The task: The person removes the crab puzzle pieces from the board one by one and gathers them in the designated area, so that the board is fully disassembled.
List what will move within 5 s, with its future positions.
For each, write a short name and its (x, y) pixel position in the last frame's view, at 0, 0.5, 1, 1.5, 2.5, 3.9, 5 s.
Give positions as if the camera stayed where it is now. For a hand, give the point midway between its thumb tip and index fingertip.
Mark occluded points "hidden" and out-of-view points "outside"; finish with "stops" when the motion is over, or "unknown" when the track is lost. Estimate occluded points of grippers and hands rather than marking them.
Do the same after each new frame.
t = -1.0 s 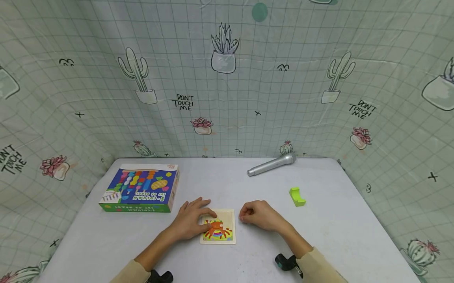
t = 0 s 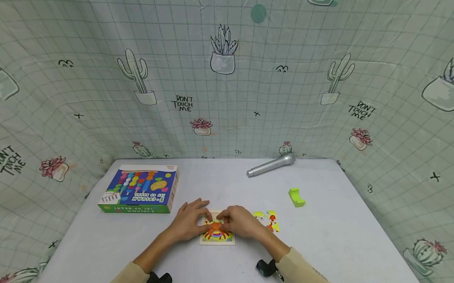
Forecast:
orange crab body puzzle piece: (216, 226) (216, 226) (216, 225) (216, 225) (219, 224) (261, 228) (261, 229)
right hand: (220, 221) (220, 222) (219, 221) (220, 219) (222, 218) (262, 220) (261, 221)

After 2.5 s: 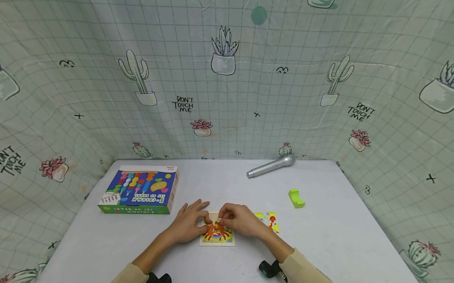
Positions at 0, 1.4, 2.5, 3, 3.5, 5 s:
orange crab body puzzle piece: (219, 225) (261, 229) stops
right hand: (222, 219) (262, 220) (261, 222) (261, 222) (252, 219) (212, 226)

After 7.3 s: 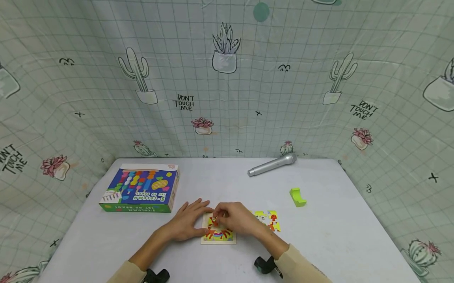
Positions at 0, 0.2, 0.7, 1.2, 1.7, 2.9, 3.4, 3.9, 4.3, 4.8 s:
yellow-orange crab left side puzzle piece: (213, 222) (216, 219) (226, 215) (238, 217) (249, 225) (249, 229) (249, 229) (249, 229) (249, 228) hidden
right hand: (218, 217) (221, 215) (230, 211) (242, 212) (252, 219) (253, 224) (252, 223) (251, 223) (252, 223) (239, 225)

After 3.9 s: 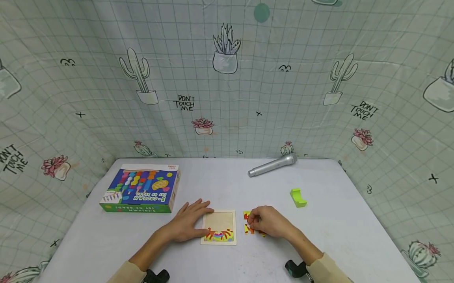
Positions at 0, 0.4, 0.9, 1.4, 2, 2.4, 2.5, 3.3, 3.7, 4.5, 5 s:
crab right legs corner puzzle piece: (228, 235) (228, 235) (228, 235) (228, 235) (228, 236) (228, 236) (227, 236) (228, 235) (229, 234) (266, 231) (279, 241)
right hand: (252, 224) (252, 223) (239, 226) (232, 232) (231, 230) (231, 229) (231, 229) (232, 228) (234, 228) (268, 223) (279, 232)

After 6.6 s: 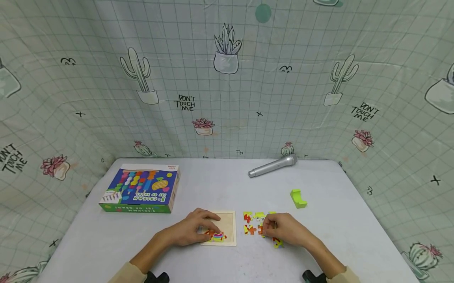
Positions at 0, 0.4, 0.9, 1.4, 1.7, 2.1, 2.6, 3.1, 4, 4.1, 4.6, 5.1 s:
striped crab belly puzzle piece: (219, 237) (219, 237) (219, 237) (218, 237) (218, 236) (218, 236) (224, 232) (252, 220) (265, 243) stops
right hand: (265, 230) (243, 230) (227, 232) (223, 234) (222, 234) (222, 233) (228, 225) (254, 214) (264, 236) stops

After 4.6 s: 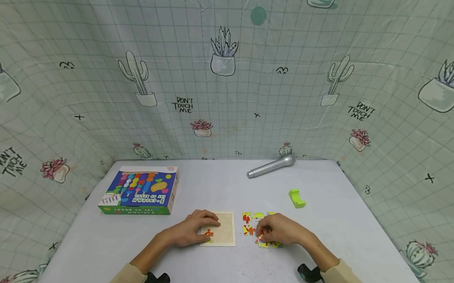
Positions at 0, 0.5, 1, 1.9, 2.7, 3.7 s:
crab left legs corner puzzle piece: (209, 235) (209, 235) (209, 235) (209, 236) (238, 237) (250, 241)
right hand: (260, 237) (259, 235) (231, 233) (214, 230) (241, 230) (250, 234)

